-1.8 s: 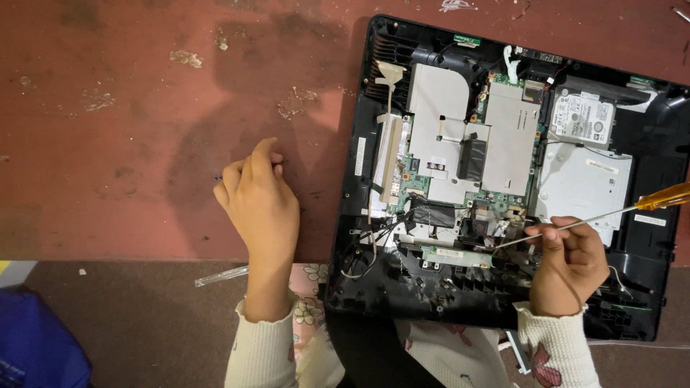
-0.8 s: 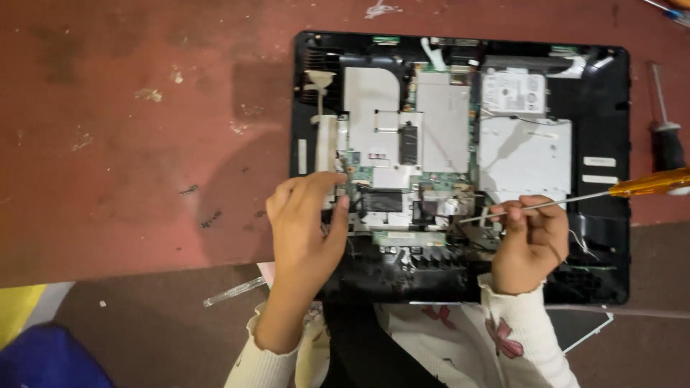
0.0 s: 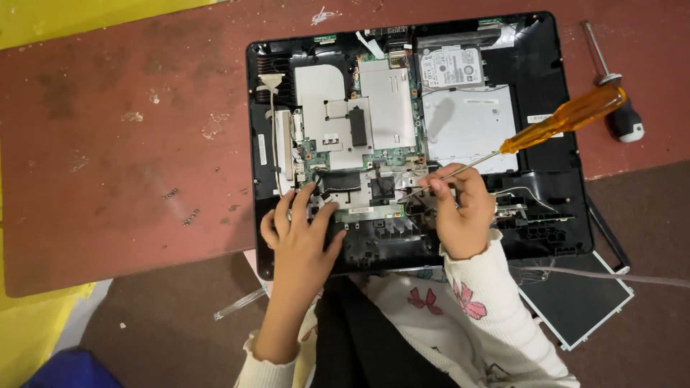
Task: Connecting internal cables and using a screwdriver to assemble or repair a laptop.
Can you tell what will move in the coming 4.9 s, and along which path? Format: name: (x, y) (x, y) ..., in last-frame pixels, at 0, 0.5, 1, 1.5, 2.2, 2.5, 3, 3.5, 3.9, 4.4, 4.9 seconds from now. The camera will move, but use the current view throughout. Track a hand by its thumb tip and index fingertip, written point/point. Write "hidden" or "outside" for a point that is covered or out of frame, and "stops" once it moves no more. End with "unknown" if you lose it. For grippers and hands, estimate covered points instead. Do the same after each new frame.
orange-handled screwdriver: (520, 141) (516, 138) (511, 138) (508, 138) (508, 138) (509, 139) (484, 120) (482, 117) (479, 115) (482, 119) (555, 169)
narrow green circuit board: (370, 213) (368, 214) (367, 215) (366, 215) (360, 214) (357, 214) (343, 212) (330, 200) (316, 194) (322, 167) (471, 146)
left hand: (343, 232)/(336, 205) (343, 226)/(340, 210) (343, 226)/(340, 212) (345, 225)/(340, 212) (342, 226)/(337, 210) (336, 221)/(332, 207) (322, 219)/(315, 208) (317, 219)/(302, 210) (308, 217)/(291, 208) (306, 196)/(289, 184) (433, 171)/(418, 155)
right hand: (433, 177)/(437, 174) (434, 178)/(437, 176) (432, 178)/(435, 176) (431, 178)/(433, 176) (431, 179)/(434, 177) (432, 179)/(434, 177) (431, 180)/(431, 174) (429, 180)/(430, 171) (428, 176)/(429, 168) (425, 182)/(427, 174) (482, 197)/(473, 202)

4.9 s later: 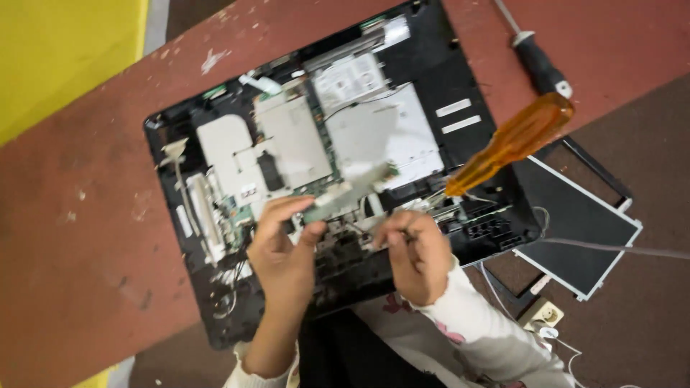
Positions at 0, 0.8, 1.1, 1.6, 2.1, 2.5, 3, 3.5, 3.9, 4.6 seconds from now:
orange-handled screwdriver: (466, 180) (632, 155) outside outside outside (599, 184) (595, 175) (644, 114) (627, 97) (550, 131)
narrow green circuit board: (349, 193) (595, 218) outside (681, 95) (650, 49) stops
left hand: (328, 220)/(312, 202) (510, 240)/(506, 216) (522, 248)/(535, 216) (513, 273)/(534, 254) (543, 319)/(543, 290) (528, 333)/(531, 334) unknown
right hand: (394, 229)/(389, 233) (566, 232)/(571, 213) (671, 174)/outside (628, 129)/(651, 129) (615, 184)/(646, 172) (542, 200)/(557, 194) (545, 198)/(558, 188) (600, 173)/(626, 153) (628, 156)/(636, 144) (571, 191)/(577, 168)

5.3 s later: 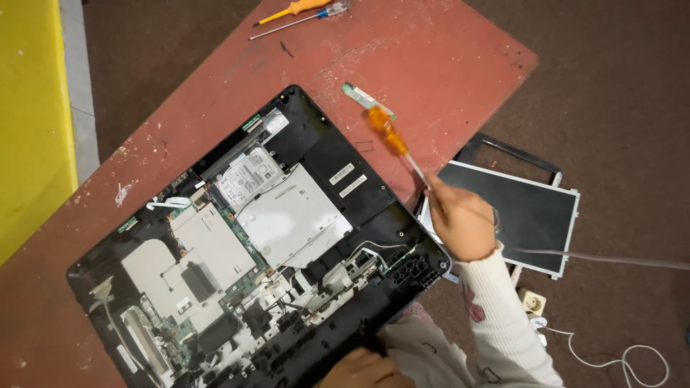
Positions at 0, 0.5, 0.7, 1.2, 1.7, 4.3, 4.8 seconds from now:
orange-handled screwdriver: (399, 147) (389, 93) (373, 85) (372, 91) (379, 95) (412, 160) (360, 177)
narrow green circuit board: (364, 100) (364, 100) (371, 102) (376, 115) (379, 122) (387, 135) (387, 135)
left hand: (400, 384)/(409, 383) (368, 376)/(385, 381) (377, 383)/outside (385, 385)/outside outside/(395, 387) unknown
right hand: (435, 194)/(431, 171) (423, 134)/(424, 117) (404, 120)/(403, 105) (397, 137)/(405, 124) (407, 142)/(408, 129) (433, 218)/(427, 209) (360, 256)/(364, 248)

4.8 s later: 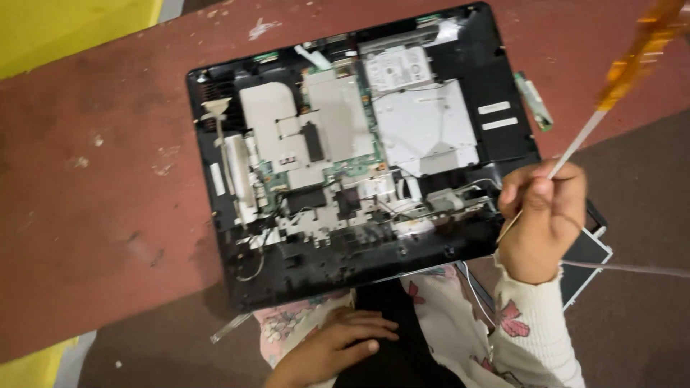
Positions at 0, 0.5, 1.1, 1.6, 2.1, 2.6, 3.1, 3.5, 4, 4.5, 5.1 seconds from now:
orange-handled screwdriver: (610, 97) (567, 150) (415, 18) (413, 55) (391, 81) (334, 65) (323, 53) (309, 70) (319, 63) (300, 54) (304, 59)
left hand: (378, 347)/(394, 341) (324, 279)/(342, 247) (297, 124)/(298, 115) (312, 146)/(313, 130) (311, 142)/(312, 125) (277, 105)/(282, 107) (310, 71)/(299, 34) (324, 89)/(309, 44) (317, 71)/(303, 30) (296, 59)/(274, 26) (305, 65)/(287, 35)
right hand: (543, 178)/(539, 176) (459, 175)/(468, 165) (350, 64)/(353, 71) (348, 78)/(347, 86) (327, 93)/(327, 100) (310, 103)/(313, 111) (327, 115)/(322, 116) (337, 114)/(339, 65) (329, 97)/(316, 80) (307, 108)/(296, 102) (313, 108)/(308, 115)

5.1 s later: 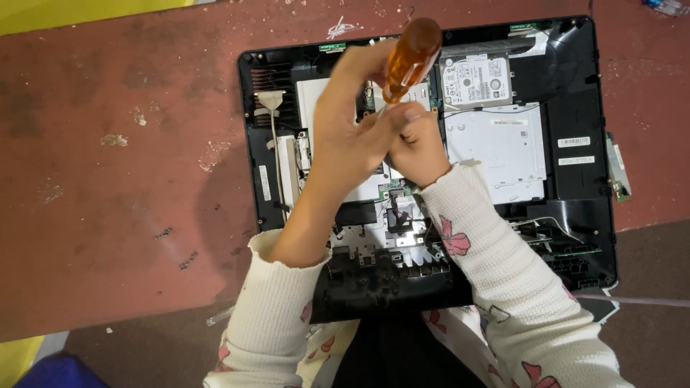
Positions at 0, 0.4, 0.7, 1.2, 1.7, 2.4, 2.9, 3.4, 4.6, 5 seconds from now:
orange-handled screwdriver: (397, 84) (400, 83) (395, 74) (389, 75) (396, 73) (387, 81) (407, 93) (396, 85) stops
left hand: (418, 108)/(404, 68) (399, 106)/(391, 78) (407, 96)/(394, 52) (402, 89)/(377, 71) (403, 94)/(388, 68) (405, 94)/(383, 74) (408, 114)/(407, 68) (411, 100)/(384, 82) (388, 105)/(401, 72) (403, 101)/(389, 81)

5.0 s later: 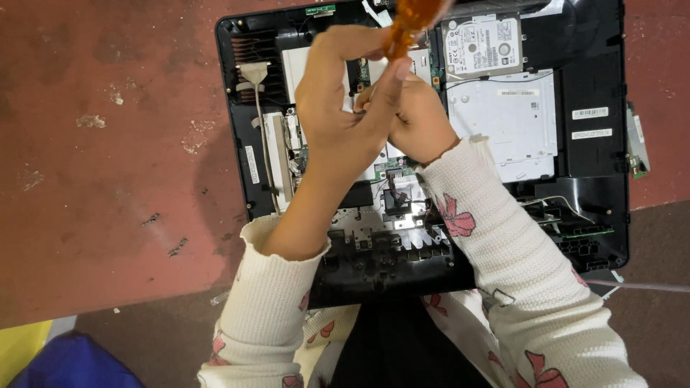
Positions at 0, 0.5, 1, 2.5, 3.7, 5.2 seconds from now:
orange-handled screwdriver: (399, 43) (384, 52) (380, 59) (367, 44) (369, 49) (400, 66)
left hand: (404, 64)/(386, 40) (381, 72)/(385, 37) (406, 61)/(363, 72) (375, 68)/(364, 26) (384, 69)/(353, 45) (406, 83)/(404, 46)
right hand: (376, 109)/(367, 112) (386, 108)/(369, 103) (379, 111)/(375, 116) (387, 111)/(367, 106) (385, 107)/(359, 96) (366, 107)/(370, 94)

